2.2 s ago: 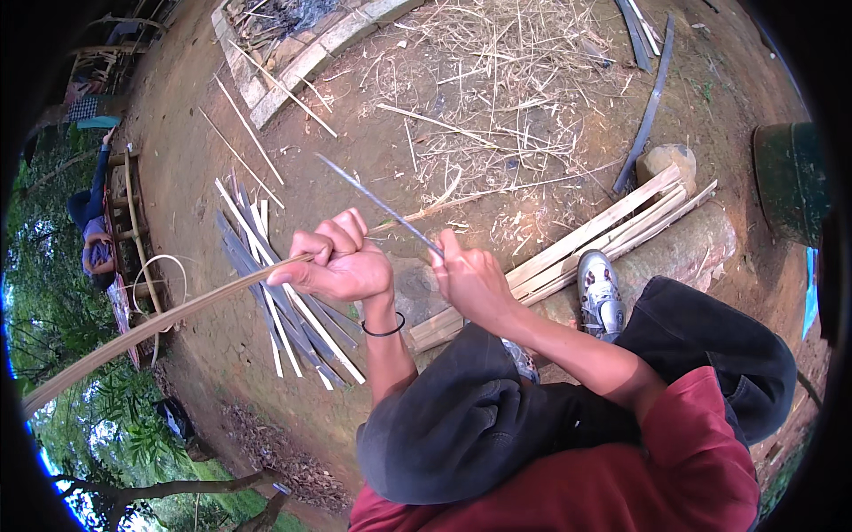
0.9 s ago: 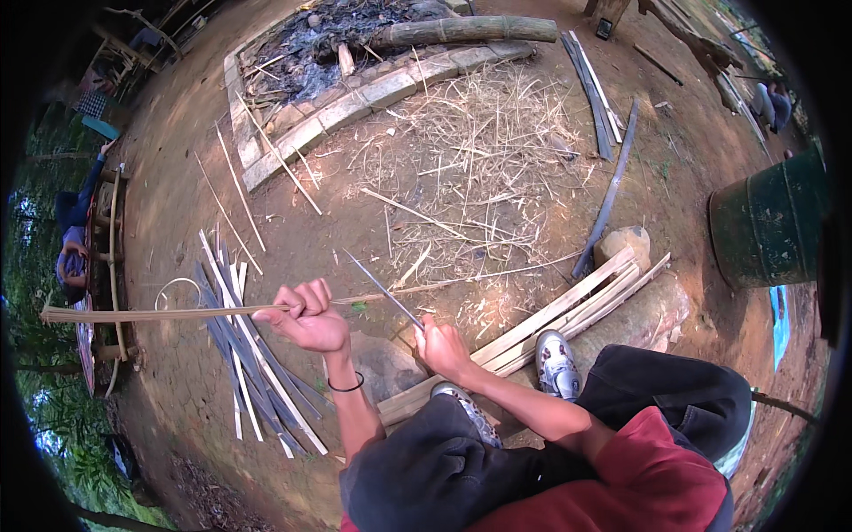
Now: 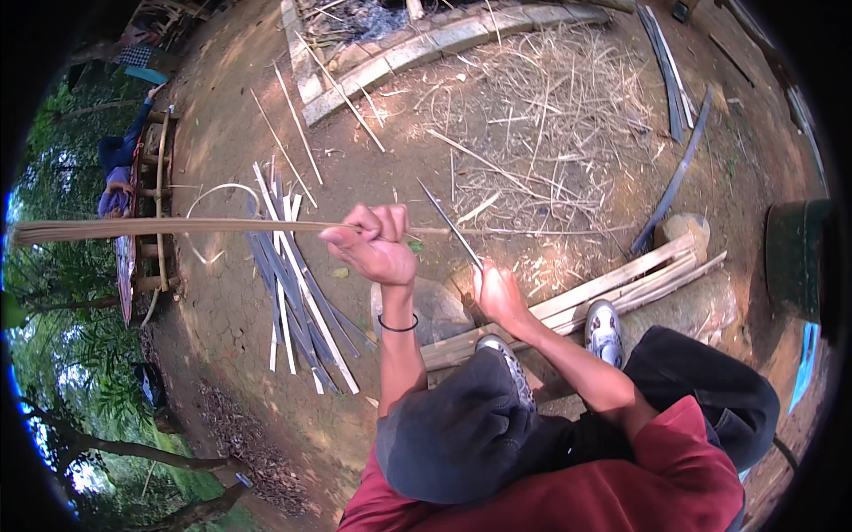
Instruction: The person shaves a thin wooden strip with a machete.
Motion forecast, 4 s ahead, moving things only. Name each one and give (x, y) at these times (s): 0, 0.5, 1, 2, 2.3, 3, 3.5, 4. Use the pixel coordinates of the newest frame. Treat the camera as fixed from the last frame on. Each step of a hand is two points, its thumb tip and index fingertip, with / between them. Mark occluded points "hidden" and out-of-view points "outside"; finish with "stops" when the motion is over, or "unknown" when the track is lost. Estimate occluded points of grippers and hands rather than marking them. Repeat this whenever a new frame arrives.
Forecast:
machete with reddish wooden handle: (465, 245) (464, 249) (450, 246) (471, 257) (465, 252) (465, 256) (481, 252) (480, 250)
long thin bamboo strip: (324, 227) (326, 229) (330, 234) (324, 235) (334, 235) (325, 237) (309, 237) (336, 242)
left hand: (309, 248)/(360, 249) (300, 246)/(353, 242) (301, 251)/(348, 244) (284, 259)/(343, 244) (294, 259)/(350, 241) (285, 255)/(337, 243) (280, 256)/(331, 246) (302, 266)/(349, 254)
right hand: (472, 274)/(477, 278) (471, 279)/(477, 276) (461, 273)/(470, 262) (479, 275)/(486, 274) (471, 271)/(475, 275) (474, 275)/(477, 283) (484, 263)/(485, 269) (487, 262)/(493, 261)

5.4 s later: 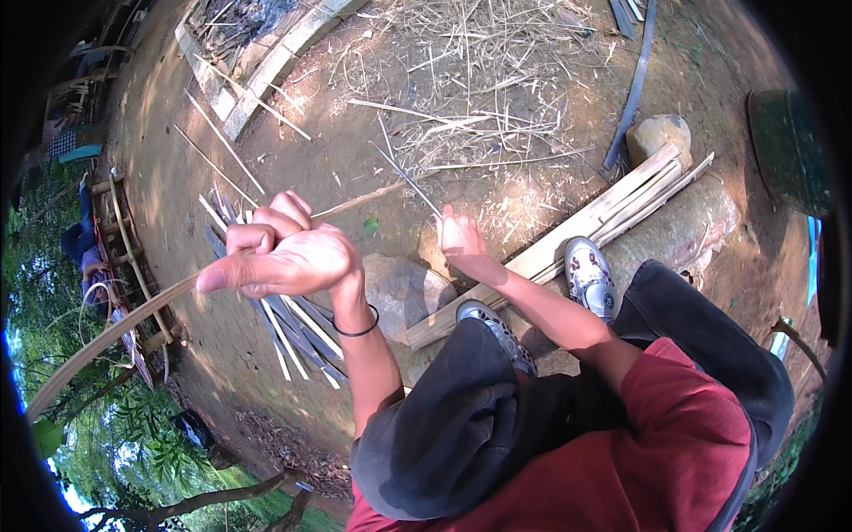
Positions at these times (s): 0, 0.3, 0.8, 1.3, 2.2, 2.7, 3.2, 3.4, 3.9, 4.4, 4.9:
machete with reddish wooden handle: (427, 202) (453, 178) (402, 202) (386, 240) (439, 239) (445, 216) (449, 217) (440, 218) (444, 218) stops
long thin bamboo strip: (213, 269) (198, 247) (184, 341) (215, 280) (267, 247) (279, 264) (284, 272) (289, 269) (289, 267) (297, 265) (291, 274)
left hand: (205, 284)/(273, 247) (201, 256)/(270, 230) (174, 358)/(223, 333) (203, 273)/(213, 258) (268, 243)/(299, 239) (279, 266)/(309, 260) (287, 266)/(316, 259) (291, 265)/(320, 259) (293, 264)/(321, 258) (300, 262)/(330, 256) (301, 263)/(331, 258)
right hand: (449, 214)/(453, 219) (454, 189)/(451, 197) (408, 220)/(416, 232) (400, 260)/(407, 260) (452, 246)/(455, 241) (443, 228)/(454, 242) (453, 228)/(463, 235) (447, 228)/(457, 240) (451, 234)/(457, 242) (452, 224)/(455, 232) (465, 227)/(468, 231)

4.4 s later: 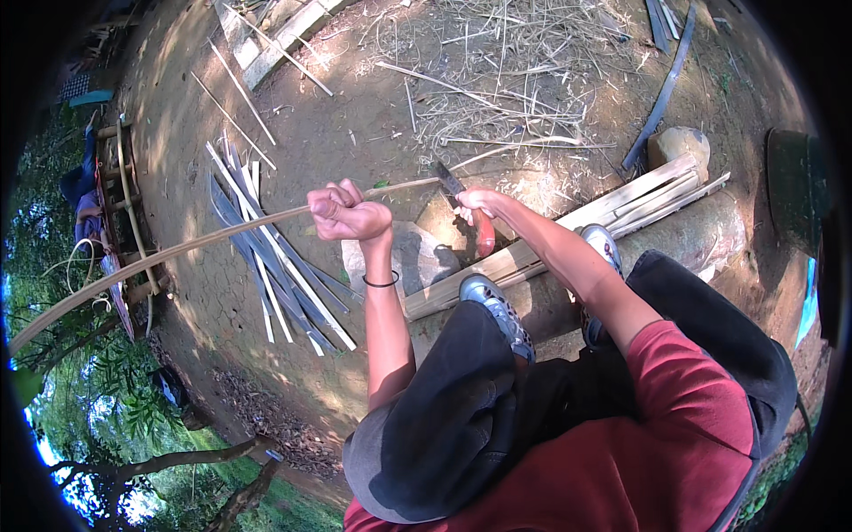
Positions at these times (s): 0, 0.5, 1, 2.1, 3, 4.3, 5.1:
machete with reddish wooden handle: (457, 190) (454, 196) (472, 196) (440, 180) (414, 171) (382, 210) (373, 204)
long thin bamboo strip: (302, 210) (295, 220) (301, 211) (265, 176) (219, 195) (247, 265) (248, 252)
left hand: (307, 206)/(338, 206) (308, 207)/(339, 209) (307, 208)/(338, 208) (272, 178)/(304, 173) (222, 192)/(259, 177) (242, 263)/(286, 252) (251, 254)/(297, 245)
right hand: (457, 203)/(459, 210) (469, 208)/(472, 212) (476, 202)/(481, 203) (444, 192)/(449, 208) (425, 194)/(431, 211) (398, 238)/(410, 229) (400, 240)/(412, 235)

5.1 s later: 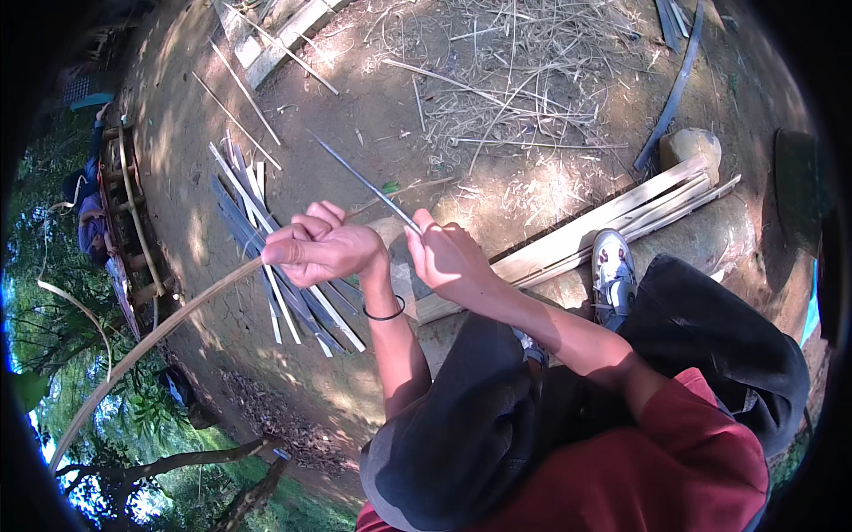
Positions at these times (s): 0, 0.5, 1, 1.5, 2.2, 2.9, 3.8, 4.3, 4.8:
machete with reddish wooden handle: (390, 203) (386, 211) (430, 202) (428, 196) (442, 185) (444, 189) (454, 186) (364, 259) (379, 306)
long thin bamboo strip: (258, 262) (251, 256) (262, 241) (249, 264) (232, 267) (251, 264) (259, 255) (187, 400) (215, 439)
left hand: (262, 266)/(312, 253) (250, 255)/(303, 245) (257, 253)/(306, 241) (246, 259)/(295, 246) (228, 268)/(286, 251) (251, 250)/(299, 245) (253, 252)/(306, 245) (108, 479)/(139, 456) (146, 522)/(161, 481)
right hand: (418, 242)/(430, 236) (417, 239)/(426, 236) (436, 228)/(445, 225) (441, 217)/(450, 211) (450, 201)/(459, 201) (460, 204)/(467, 208) (464, 198)/(474, 203) (388, 270)/(399, 260) (404, 315)/(412, 302)

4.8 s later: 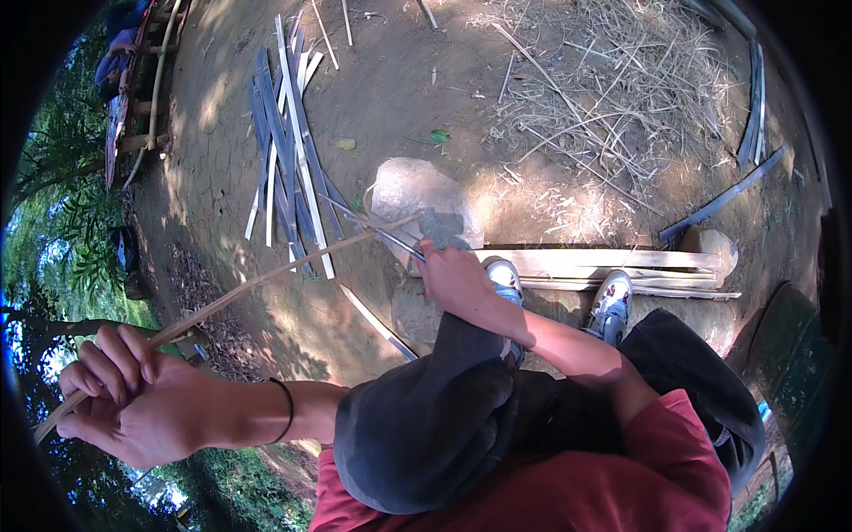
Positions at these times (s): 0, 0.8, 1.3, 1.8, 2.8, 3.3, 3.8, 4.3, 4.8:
machete with reddish wooden handle: (397, 241) (382, 236) (395, 226) (391, 241) (416, 223) (431, 215) (399, 241) (428, 235) (447, 231)
long thin bamboo strip: (180, 326) (264, 280) (277, 272) (276, 267) (278, 260) (287, 259) (274, 279) (275, 284) (270, 293)
left hand: (56, 427)/(88, 368) (172, 367)/(218, 314) (189, 366)/(231, 319) (189, 355)/(234, 315) (189, 346)/(237, 303) (195, 347)/(246, 303) (183, 370)/(232, 324) stops
right hand: (420, 261)/(431, 251) (408, 260)/(419, 247) (417, 244)/(426, 232) (428, 252)/(435, 244) (429, 248)/(439, 245) (440, 233)/(452, 241) (435, 263)/(443, 253) (451, 254)/(460, 250) (462, 244)/(473, 242)

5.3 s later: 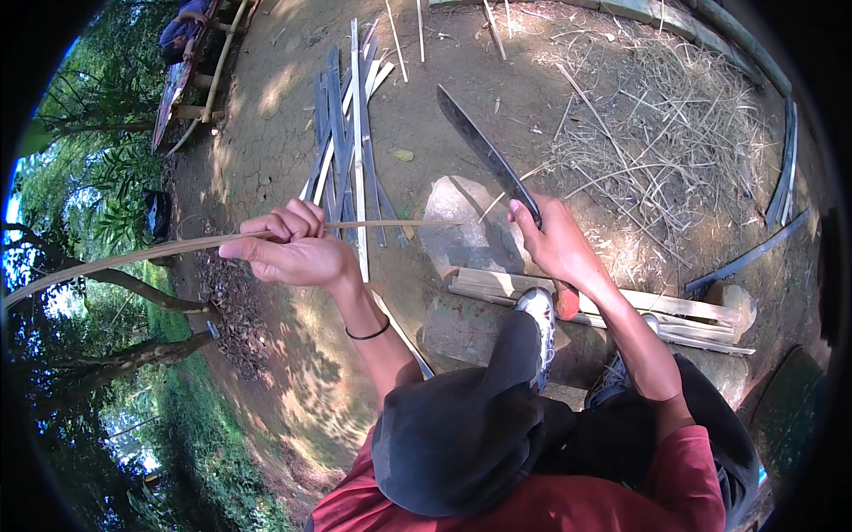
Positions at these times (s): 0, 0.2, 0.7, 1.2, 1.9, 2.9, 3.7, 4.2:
machete with reddish wooden handle: (509, 180) (456, 203) (450, 202) (421, 210) (427, 238) (413, 236) (395, 244) (409, 243)
long thin bamboo strip: (260, 235) (238, 210) (239, 188) (242, 195) (346, 219) (331, 240) (341, 246) (340, 251)
left hand: (220, 261)/(278, 238) (210, 232)/(278, 209) (188, 189)/(253, 182) (185, 196)/(252, 203) (230, 246)/(294, 253) (207, 288)/(274, 268) (218, 329)/(281, 284) (218, 328)/(280, 292)
right hand: (515, 207)/(519, 222) (476, 230)/(482, 246) (469, 236)/(476, 254) (448, 252)/(454, 259) (454, 274)/(460, 271) (445, 278)/(452, 269) (436, 288)/(438, 272) (435, 283)/(440, 262)

